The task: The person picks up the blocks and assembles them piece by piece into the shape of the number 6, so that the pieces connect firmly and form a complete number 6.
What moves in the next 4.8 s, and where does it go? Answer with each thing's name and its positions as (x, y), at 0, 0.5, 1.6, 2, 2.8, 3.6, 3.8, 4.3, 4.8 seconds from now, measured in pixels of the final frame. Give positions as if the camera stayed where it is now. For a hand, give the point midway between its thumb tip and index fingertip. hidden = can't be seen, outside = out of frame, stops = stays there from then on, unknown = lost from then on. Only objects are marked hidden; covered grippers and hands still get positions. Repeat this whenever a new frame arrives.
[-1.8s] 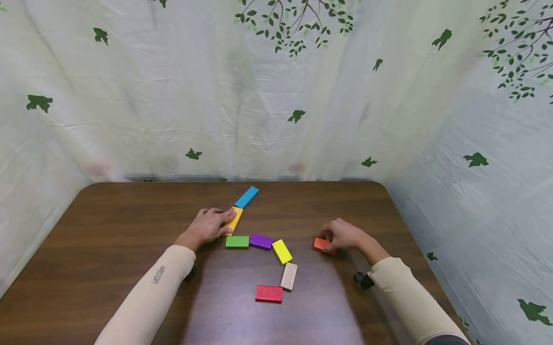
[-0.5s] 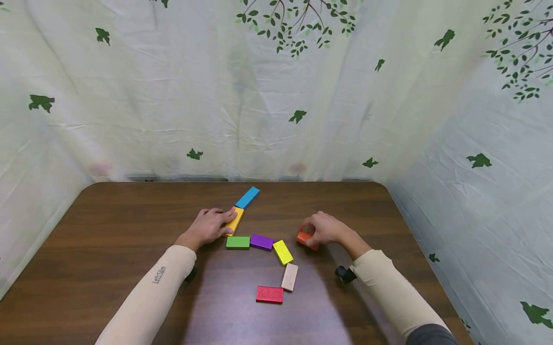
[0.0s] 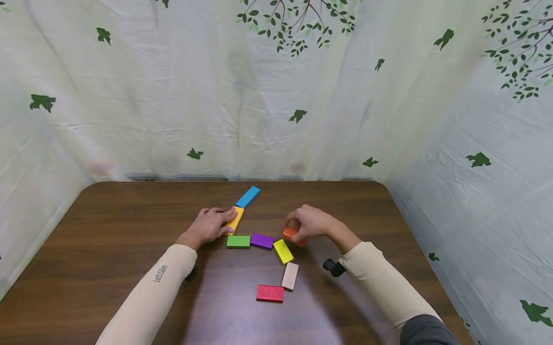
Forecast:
orange block: (294, 237) (275, 240) (248, 260) (240, 269) (237, 283) (238, 285) stops
right hand: (280, 234) (261, 239) (233, 259) (227, 267) (223, 283) (223, 287) stops

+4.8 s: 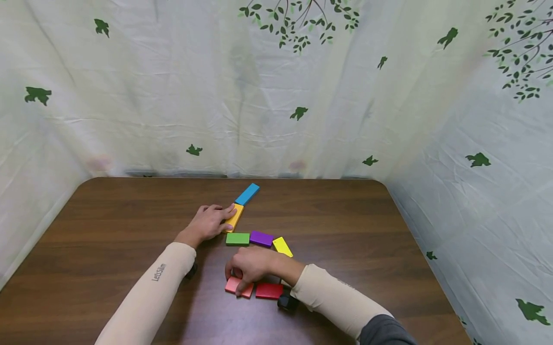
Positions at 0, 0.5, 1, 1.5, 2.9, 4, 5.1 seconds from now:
right hand: (225, 287) (227, 288) (228, 288) (229, 288) (251, 282) (259, 290) (260, 292)

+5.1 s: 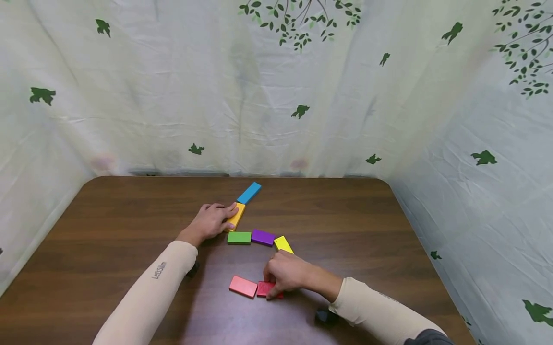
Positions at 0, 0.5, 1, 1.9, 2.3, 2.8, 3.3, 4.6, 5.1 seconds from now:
orange block: (244, 287) (244, 287) (244, 287) (244, 287) (244, 287) (244, 287) (243, 287) (233, 274) (223, 265)
left hand: (229, 217) (229, 218) (229, 220) (235, 237) (237, 262) (237, 283) (238, 288) (227, 276) (217, 269)

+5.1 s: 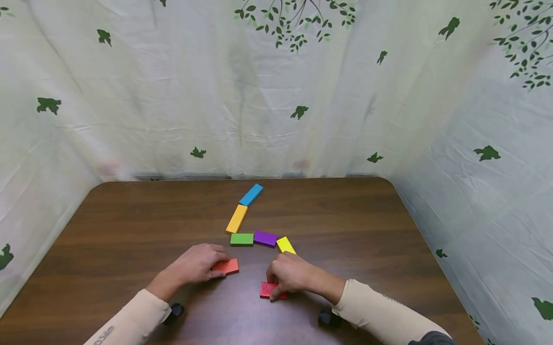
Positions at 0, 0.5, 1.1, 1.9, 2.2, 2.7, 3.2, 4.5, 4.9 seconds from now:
orange block: (226, 266) (219, 259) (218, 252) (217, 248) (218, 246) (219, 244) (221, 243) stops
left hand: (219, 270) (213, 262) (210, 255) (211, 251) (211, 249) (212, 248) (213, 248) (217, 245) (217, 246)

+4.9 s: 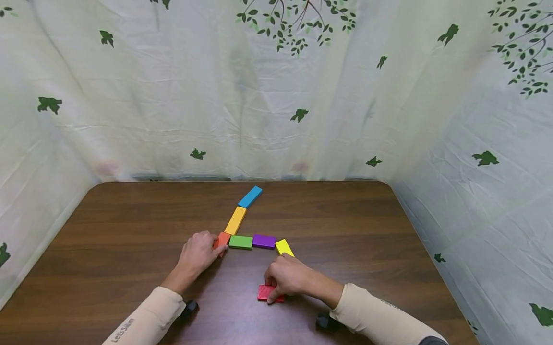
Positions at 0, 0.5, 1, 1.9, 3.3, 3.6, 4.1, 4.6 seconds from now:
red block: (271, 293) (271, 293) (271, 293) (271, 293) (271, 293) (271, 293) (266, 291) (254, 288)
left hand: (215, 247) (215, 246) (215, 247) (218, 237) stops
right hand: (261, 296) (261, 296) (261, 296) (262, 296) (263, 296) (266, 295) (262, 293) (250, 291)

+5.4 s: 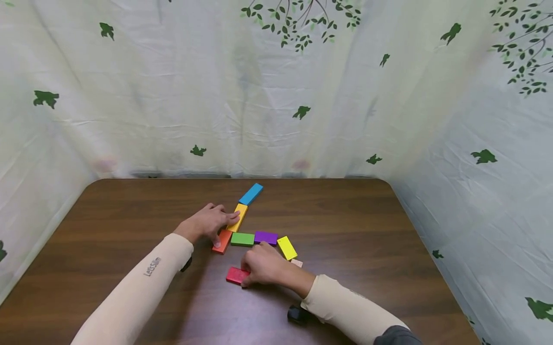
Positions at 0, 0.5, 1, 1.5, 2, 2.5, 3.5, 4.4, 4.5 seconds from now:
red block: (239, 277) (229, 272) (224, 268) (221, 266) stops
right hand: (237, 281) (228, 277) (223, 273) (218, 271) (217, 270) (217, 271) (255, 262) (283, 277) (284, 275)

